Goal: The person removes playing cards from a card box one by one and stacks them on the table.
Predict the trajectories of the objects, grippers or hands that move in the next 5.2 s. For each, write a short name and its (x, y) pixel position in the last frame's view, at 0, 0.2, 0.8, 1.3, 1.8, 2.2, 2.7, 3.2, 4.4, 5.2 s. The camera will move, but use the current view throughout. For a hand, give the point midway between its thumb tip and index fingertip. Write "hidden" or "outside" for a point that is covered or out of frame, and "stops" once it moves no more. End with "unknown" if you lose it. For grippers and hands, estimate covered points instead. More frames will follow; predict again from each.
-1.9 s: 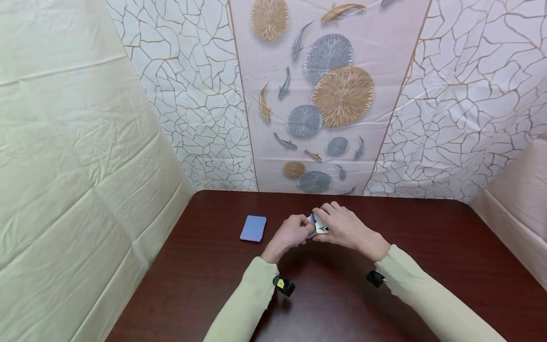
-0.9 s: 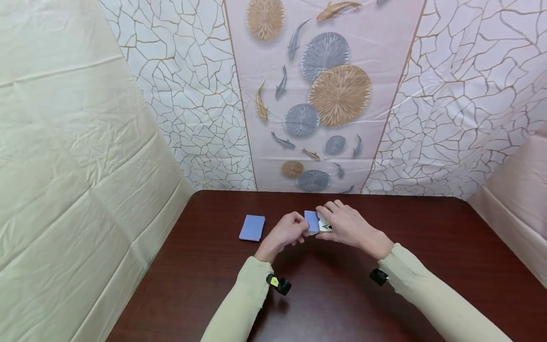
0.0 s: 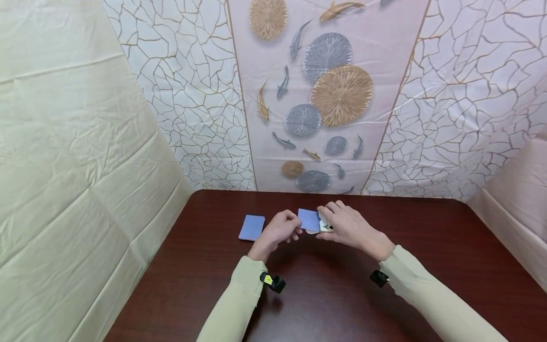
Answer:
blue-backed playing card: (309, 219) (307, 219) (306, 218) (303, 216) (292, 215) (283, 217) (271, 217) (261, 219) (255, 227) (256, 227)
left hand: (305, 222) (302, 221) (296, 217) (292, 213) (280, 208) (275, 205) (267, 203) (260, 204) (255, 213) (254, 213)

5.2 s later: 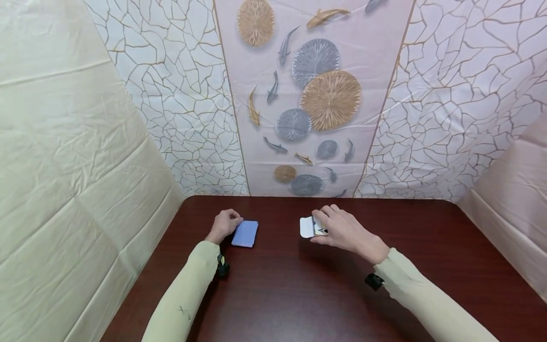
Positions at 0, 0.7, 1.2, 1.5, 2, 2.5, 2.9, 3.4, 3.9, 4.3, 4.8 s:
left hand: (247, 218) (247, 205) (260, 204) (275, 208) (289, 215) (301, 224) (306, 227) (308, 230) (308, 231) stops

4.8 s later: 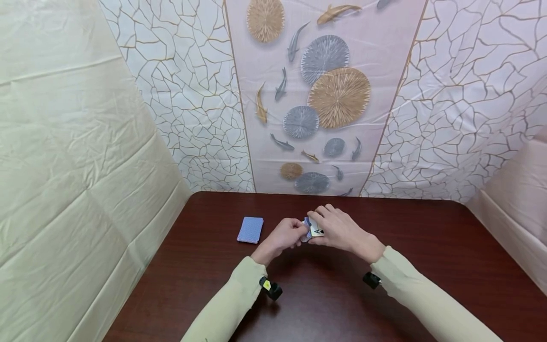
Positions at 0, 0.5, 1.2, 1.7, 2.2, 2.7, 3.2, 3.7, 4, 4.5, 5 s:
blue-backed playing card: (308, 227) (306, 227) (306, 225) (304, 224) (302, 222) (299, 220) (293, 217) (282, 216) (275, 216) (263, 218) (254, 220)
left hand: (312, 232) (310, 233) (306, 228) (304, 227) (298, 222) (292, 218) (285, 216) (275, 212) (269, 212) (259, 209) (256, 206)

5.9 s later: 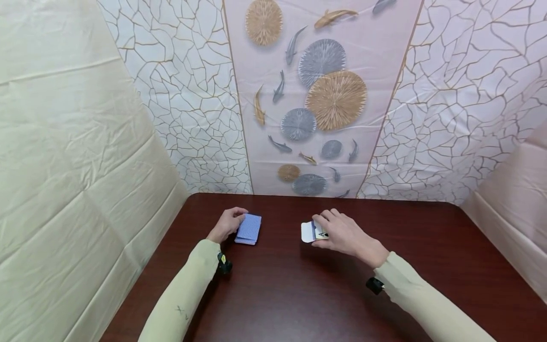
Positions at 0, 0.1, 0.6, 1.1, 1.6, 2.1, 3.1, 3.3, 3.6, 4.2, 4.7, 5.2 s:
left hand: (252, 213) (252, 213) (249, 216) (251, 217) (251, 217) (255, 212) (273, 212) (278, 214) (287, 216) (304, 222) (308, 227) (309, 228)

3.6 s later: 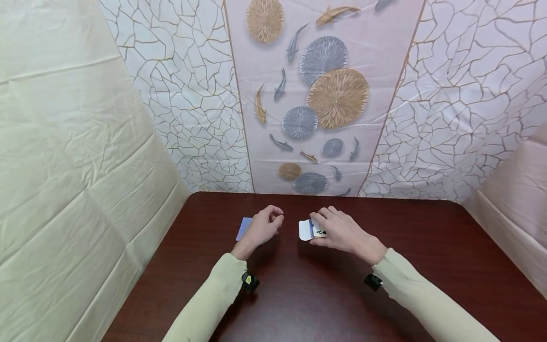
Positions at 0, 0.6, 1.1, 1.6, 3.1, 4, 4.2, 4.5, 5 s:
left hand: (288, 215) (306, 221) (310, 226) (310, 227) (309, 231) (302, 228) (301, 226) (298, 223) (291, 219)

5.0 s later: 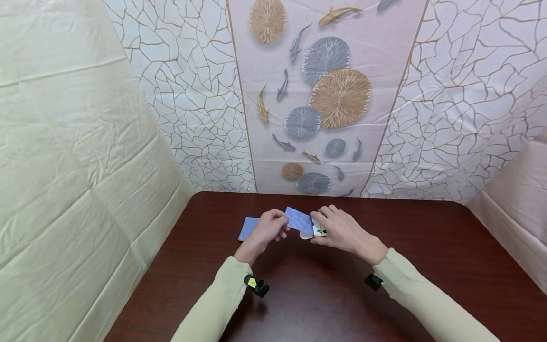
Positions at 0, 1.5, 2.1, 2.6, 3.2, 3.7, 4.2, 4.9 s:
blue-backed playing card: (299, 220) (275, 217) (267, 217) (261, 217) (253, 223) (251, 225) (251, 227) (252, 229)
left hand: (293, 218) (270, 205) (265, 204) (261, 203) (256, 206) (255, 209) (254, 212) (256, 215)

